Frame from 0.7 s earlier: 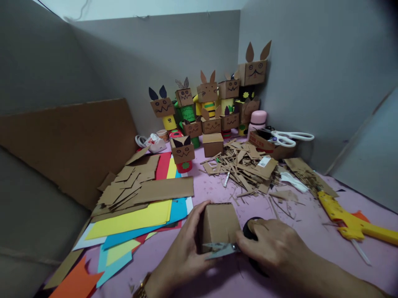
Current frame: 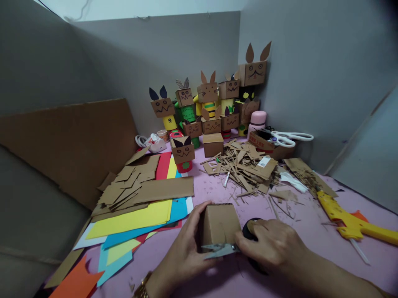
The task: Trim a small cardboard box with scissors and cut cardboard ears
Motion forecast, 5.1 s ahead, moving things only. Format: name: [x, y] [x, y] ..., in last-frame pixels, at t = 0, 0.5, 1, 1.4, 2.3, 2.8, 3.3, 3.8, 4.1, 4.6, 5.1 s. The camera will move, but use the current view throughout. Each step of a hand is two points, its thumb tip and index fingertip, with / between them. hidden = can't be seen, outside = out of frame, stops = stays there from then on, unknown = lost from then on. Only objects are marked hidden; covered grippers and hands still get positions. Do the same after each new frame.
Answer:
small cardboard box: [221, 227] [221, 227] [220, 227] [221, 227] [202, 207] [215, 218] [213, 231] [213, 232] [213, 231] [208, 223] [209, 220]
black-handled scissors: [238, 248] [236, 248] [234, 250] [235, 250] [246, 212] [247, 215] [242, 233] [246, 229] [247, 227] [244, 236] [241, 235]
left hand: [223, 255]/[210, 204] [224, 257]/[211, 205] [224, 259]/[211, 205] [223, 258]/[210, 205] [202, 231]/[193, 215] [213, 242]/[195, 209] [226, 255]/[196, 203] [224, 254]/[195, 207] [221, 253]/[194, 208] [219, 243]/[192, 198] [220, 237]/[196, 196]
right hand: [251, 236]/[237, 239] [253, 241]/[236, 242] [252, 243]/[234, 241] [247, 241]/[236, 243] [235, 220]/[240, 213] [237, 228]/[231, 217] [234, 256]/[227, 237] [237, 253]/[232, 238] [236, 247]/[232, 234] [244, 235]/[235, 226] [245, 237]/[232, 226]

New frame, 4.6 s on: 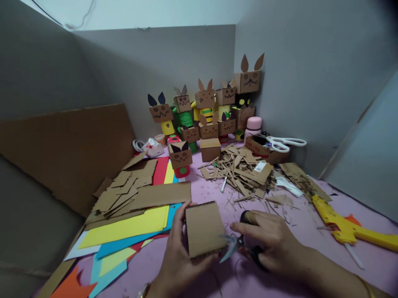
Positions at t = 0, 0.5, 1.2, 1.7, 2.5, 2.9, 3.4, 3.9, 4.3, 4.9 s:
small cardboard box: [205, 229] [207, 226] [208, 228] [208, 228] [207, 226] [207, 226] [208, 228] [198, 221] [202, 229] [181, 223]
black-handled scissors: [241, 243] [239, 242] [239, 245] [240, 244] [239, 242] [239, 242] [239, 245] [246, 222] [244, 220] [244, 214]
left hand: [216, 250]/[189, 204] [218, 243]/[194, 202] [218, 247]/[196, 202] [215, 249]/[196, 202] [218, 244]/[195, 202] [215, 247]/[195, 203] [213, 249]/[196, 203] [208, 237]/[185, 201] [180, 221]/[195, 214] [171, 214]/[191, 208]
right hand: [241, 241]/[232, 233] [243, 244]/[230, 232] [248, 248]/[231, 238] [249, 242]/[235, 239] [247, 241]/[235, 237] [244, 241]/[239, 239] [247, 239]/[239, 241] [236, 232]/[235, 222] [238, 230]/[233, 219] [238, 225]/[234, 206]

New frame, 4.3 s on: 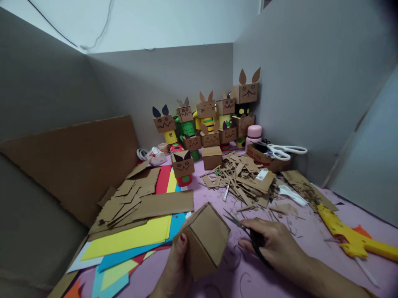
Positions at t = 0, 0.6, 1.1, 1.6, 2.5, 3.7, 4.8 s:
small cardboard box: [206, 240] [184, 233] [178, 229] [186, 235] [188, 245] [161, 233] [158, 232]
black-handled scissors: [248, 231] [248, 224] [257, 214] [270, 233] [306, 286] outside outside
left hand: [183, 231]/[198, 223] [175, 224]/[194, 218] [175, 223]/[191, 216] [165, 229]/[184, 218] [198, 249]/[179, 235] [177, 234]/[134, 226] [175, 232]/[133, 224]
right hand: [242, 241]/[237, 230] [243, 236]/[237, 215] [247, 217]/[247, 207] [279, 246]/[263, 220] [322, 289]/[298, 282] [230, 254]/[224, 241] [307, 263]/[287, 250]

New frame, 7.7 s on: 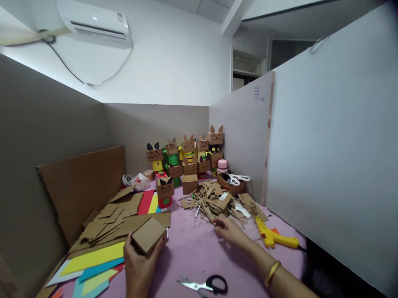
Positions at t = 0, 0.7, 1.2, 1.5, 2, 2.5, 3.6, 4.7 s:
small cardboard box: [149, 236] [180, 248] [192, 234] [194, 239] [192, 246] [193, 245] [190, 247] [193, 245]
left hand: [163, 235]/[131, 230] [186, 261]/[166, 232] [191, 248]/[177, 219] [196, 264]/[180, 226] [184, 268]/[180, 238] [189, 250]/[185, 231] [198, 270]/[175, 230] [189, 268]/[178, 226]
right hand: [209, 230]/[206, 227] [190, 231]/[184, 223] [199, 215]/[186, 226] [206, 219]/[195, 218] [200, 227]/[192, 223] [199, 223]/[192, 229] [203, 220]/[190, 223] [199, 227]/[191, 227]

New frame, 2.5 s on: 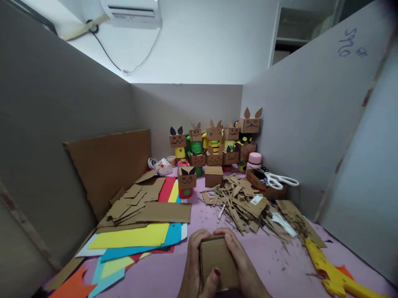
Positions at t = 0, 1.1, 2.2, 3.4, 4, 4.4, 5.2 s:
small cardboard box: [218, 262] [213, 260] [218, 261] [217, 250] [207, 261] [210, 259] [221, 253]
left hand: [213, 272]/[208, 238] outside/[195, 232] [212, 297]/[199, 228] [211, 264]/[203, 222] [183, 231]/[197, 229] [190, 233]/[200, 223] [200, 242]/[200, 259]
right hand: [227, 235]/[216, 237] [233, 229]/[214, 226] [226, 236]/[215, 233] [222, 231]/[209, 245] [220, 232]/[197, 243] [227, 233]/[207, 236] [238, 236]/[229, 221]

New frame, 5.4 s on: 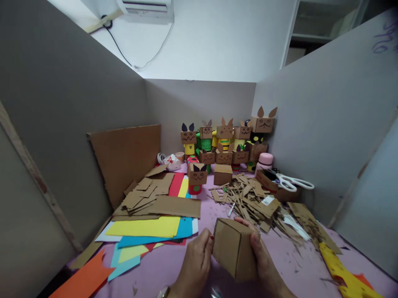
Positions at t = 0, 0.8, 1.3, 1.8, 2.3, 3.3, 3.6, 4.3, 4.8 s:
small cardboard box: [236, 248] [236, 248] [199, 226] [193, 221] [192, 218] [201, 222] [220, 238] [215, 234] [207, 235]
black-handled scissors: hidden hidden hidden hidden [242, 251] [245, 236] [246, 231] [250, 239] [228, 264]
left hand: [213, 236]/[215, 251] [232, 297]/[212, 221] [206, 239]/[177, 222] [200, 232]/[173, 216] [195, 230]/[173, 216] [200, 235]/[187, 212] [215, 256]/[207, 221] [214, 248]/[200, 218] [212, 248]/[185, 232]
right hand: [253, 230]/[239, 220] [244, 222]/[220, 238] [230, 284]/[240, 293] unknown

